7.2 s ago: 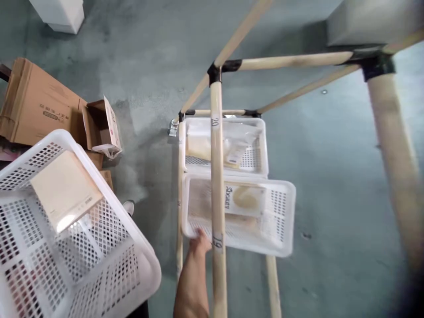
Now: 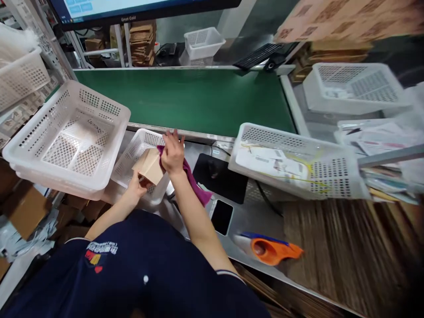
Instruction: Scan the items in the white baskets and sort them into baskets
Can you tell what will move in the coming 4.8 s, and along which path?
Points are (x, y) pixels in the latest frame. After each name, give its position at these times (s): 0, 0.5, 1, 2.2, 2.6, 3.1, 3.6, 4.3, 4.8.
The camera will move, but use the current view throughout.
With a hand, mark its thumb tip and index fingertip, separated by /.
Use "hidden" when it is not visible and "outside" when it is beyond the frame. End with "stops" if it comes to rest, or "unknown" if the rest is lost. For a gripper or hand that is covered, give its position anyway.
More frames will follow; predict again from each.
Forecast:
beige beauty product box: (146, 161) (144, 163) (152, 156) (167, 158) (173, 162) (165, 164) (157, 151) (150, 162) (164, 160)
purple cloth: (190, 179) (194, 194) (188, 238) hidden (151, 166) (145, 167) (140, 150) (165, 165) (181, 167)
right hand: (163, 147)/(157, 136) (203, 176)/(199, 183) (184, 229)/(182, 229) (164, 160)/(164, 165) (151, 145)/(153, 151) (142, 162)/(145, 167) (134, 141)/(144, 147) (167, 149)/(168, 157) (184, 154)/(183, 162)

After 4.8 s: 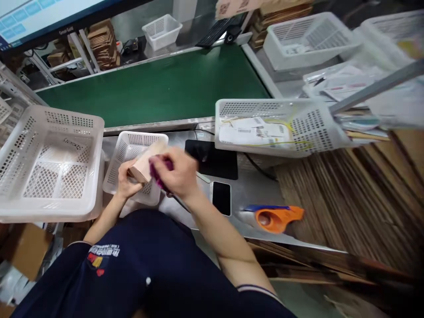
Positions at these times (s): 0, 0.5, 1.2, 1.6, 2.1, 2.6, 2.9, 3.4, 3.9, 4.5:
beige beauty product box: (147, 163) (137, 163) (154, 176) (147, 182) (145, 179) (158, 164) (147, 168) (141, 170) (145, 172) (152, 176)
purple cloth: (160, 170) (183, 151) (168, 163) (158, 156) (169, 173) (181, 192) (187, 178) (169, 161) (144, 169) (173, 150)
left hand: (145, 181)/(133, 165) (135, 186)/(122, 167) (154, 189)/(138, 163) (147, 194)/(135, 181) (146, 200)/(135, 188) (135, 198)/(131, 164) (134, 176)/(131, 169) (140, 177)/(132, 171) unknown
right hand: (157, 156)/(161, 164) (187, 129)/(186, 135) (168, 179)/(158, 160) (156, 155)/(151, 146) (165, 152)/(164, 148) (172, 167)/(170, 161) (169, 164)/(184, 149) (148, 153)/(145, 140) (140, 164)/(133, 153) (167, 136)/(164, 127)

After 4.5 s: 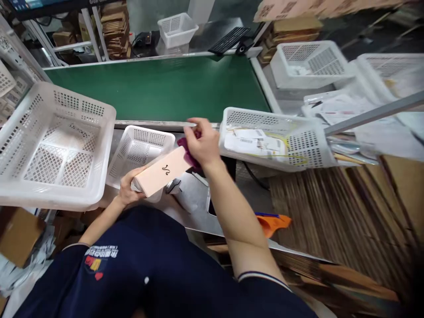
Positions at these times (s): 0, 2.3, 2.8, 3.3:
beige beauty product box: (164, 171) (170, 175) (155, 172) (159, 174)
purple cloth: (189, 148) (165, 188) (183, 162) (183, 143)
left hand: (149, 190)/(142, 170) (160, 192)/(149, 174) (165, 192)/(147, 172) (161, 195)/(142, 174)
right hand: (186, 132)/(183, 123) (151, 195)/(139, 188) (165, 160)/(158, 149) (178, 151)/(176, 138)

